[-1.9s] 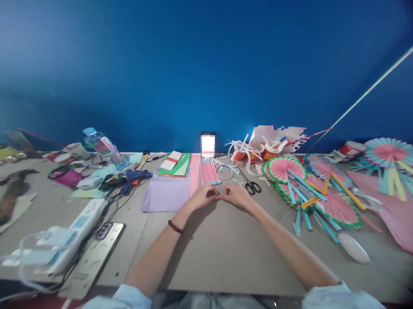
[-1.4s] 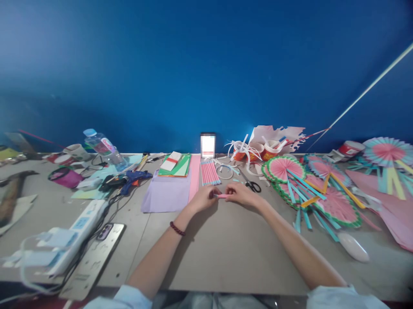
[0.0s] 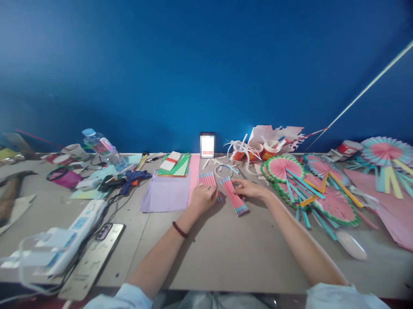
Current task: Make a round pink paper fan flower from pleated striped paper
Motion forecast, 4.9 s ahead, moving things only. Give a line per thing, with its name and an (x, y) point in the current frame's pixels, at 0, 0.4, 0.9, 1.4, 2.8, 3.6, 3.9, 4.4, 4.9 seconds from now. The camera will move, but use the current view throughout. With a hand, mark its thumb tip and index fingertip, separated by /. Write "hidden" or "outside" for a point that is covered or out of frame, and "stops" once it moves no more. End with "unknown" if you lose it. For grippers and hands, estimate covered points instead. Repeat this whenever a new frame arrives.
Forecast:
pink pleated paper with blue edges: (234, 197) (228, 195) (227, 197) (224, 196) (232, 197) (230, 198) (231, 197) (228, 195) (226, 196)
pink pleated paper with blue edges: (208, 183) (209, 187) (209, 192) (208, 198) stops
left hand: (217, 190)/(216, 195) (219, 192)/(216, 181) (221, 199)/(217, 185) (219, 207)/(216, 191) (228, 217)/(229, 202) (229, 216)/(227, 204) (228, 215)/(227, 204) (228, 215)/(227, 201) (222, 210)/(217, 192)
right hand: (231, 192)/(228, 185) (226, 190)/(225, 181) (227, 190)/(222, 183) (219, 204)/(216, 189) (237, 191)/(232, 188) (237, 192)/(230, 188) (239, 191)/(232, 188) (230, 195)/(222, 188) (223, 200)/(219, 188)

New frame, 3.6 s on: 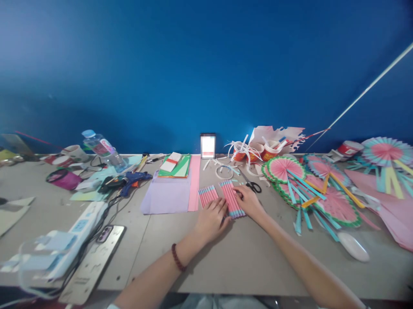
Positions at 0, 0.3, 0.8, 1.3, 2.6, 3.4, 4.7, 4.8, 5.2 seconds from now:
pink pleated paper with blue edges: (210, 200) (210, 200) (210, 200) (211, 201) (213, 202) (214, 204) (218, 209) (220, 213) (221, 214)
left hand: (230, 218)/(229, 205) (229, 217)/(229, 205) (230, 216)/(228, 203) (223, 212)/(219, 193) (226, 213)/(222, 196) (232, 223)/(223, 198) (223, 211)/(226, 199) (222, 209)/(225, 198) (208, 191)/(209, 187)
right hand: (238, 194)/(231, 190) (241, 192)/(233, 189) (232, 197)/(223, 190) (224, 202)/(220, 189) (228, 199)/(221, 190) (228, 204)/(227, 204) (229, 204)/(226, 204) (230, 203)/(227, 205) (232, 200)/(228, 201)

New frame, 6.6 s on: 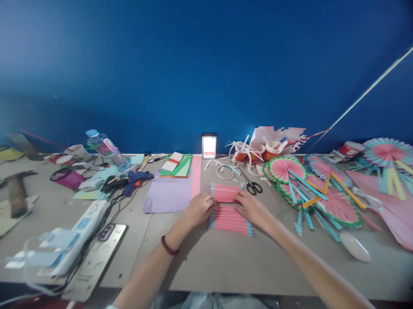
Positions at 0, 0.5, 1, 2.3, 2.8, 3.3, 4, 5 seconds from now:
left hand: (215, 205)/(216, 206) (214, 202)/(214, 203) (215, 204)/(216, 204) (212, 203)/(214, 205) (211, 204)/(214, 205) (209, 203)/(214, 205) stops
right hand: (235, 206)/(233, 203) (242, 206)/(237, 203) (239, 203)/(236, 204) stops

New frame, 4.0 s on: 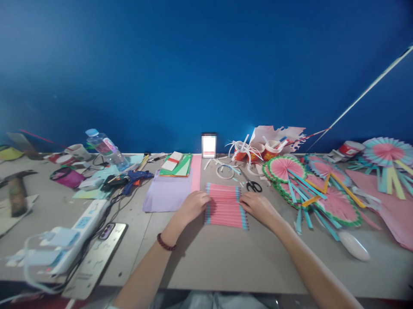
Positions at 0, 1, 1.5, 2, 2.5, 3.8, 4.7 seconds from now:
pink pleated paper with blue edges: (224, 193) (223, 192) (223, 192) (223, 191) (223, 190) (209, 195) (208, 203)
pink pleated paper with blue edges: (226, 215) (226, 215) (225, 215) (219, 213) stops
left hand: (207, 201)/(211, 203) (207, 200)/(213, 202) (206, 200)/(213, 200) (202, 196)/(210, 196) (204, 198)/(211, 197) (198, 181)/(198, 181) (198, 184)/(197, 182)
right hand: (240, 202)/(240, 204) (240, 201)/(238, 204) (239, 200)/(238, 204) (235, 204)/(234, 205) (238, 198)/(237, 199) (213, 200)/(212, 194) (228, 179)/(226, 179)

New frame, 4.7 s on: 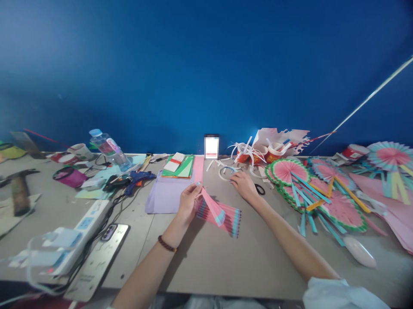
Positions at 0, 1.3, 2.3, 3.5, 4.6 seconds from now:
pink pleated paper with blue edges: (212, 206) (221, 181) (220, 188) (230, 179) (229, 180)
thin white tape roll: (228, 173) (229, 170) (235, 188) (252, 205) (255, 205)
left hand: (202, 186)/(201, 184) (233, 181)/(231, 177) (216, 162)/(210, 169) (224, 167)/(222, 171) (225, 171)/(225, 174)
right hand: (231, 181)/(229, 181) (232, 173)/(228, 169) (227, 177)/(227, 178) (228, 180)/(229, 183) (229, 180)/(231, 184)

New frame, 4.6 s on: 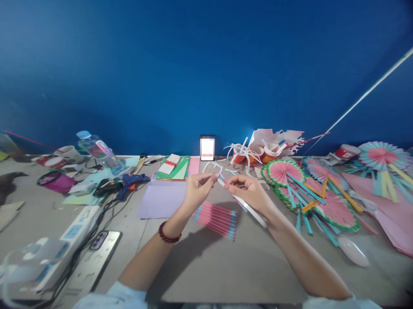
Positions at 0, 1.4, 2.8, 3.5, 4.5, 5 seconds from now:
thin white tape roll: (250, 211) (234, 213) (233, 206) hidden (233, 198) (232, 197)
left hand: (220, 175)/(220, 178) (221, 174)/(222, 179) (218, 173)/(218, 175) (211, 167)/(210, 168) (214, 170)/(214, 172) (217, 171)/(216, 171)

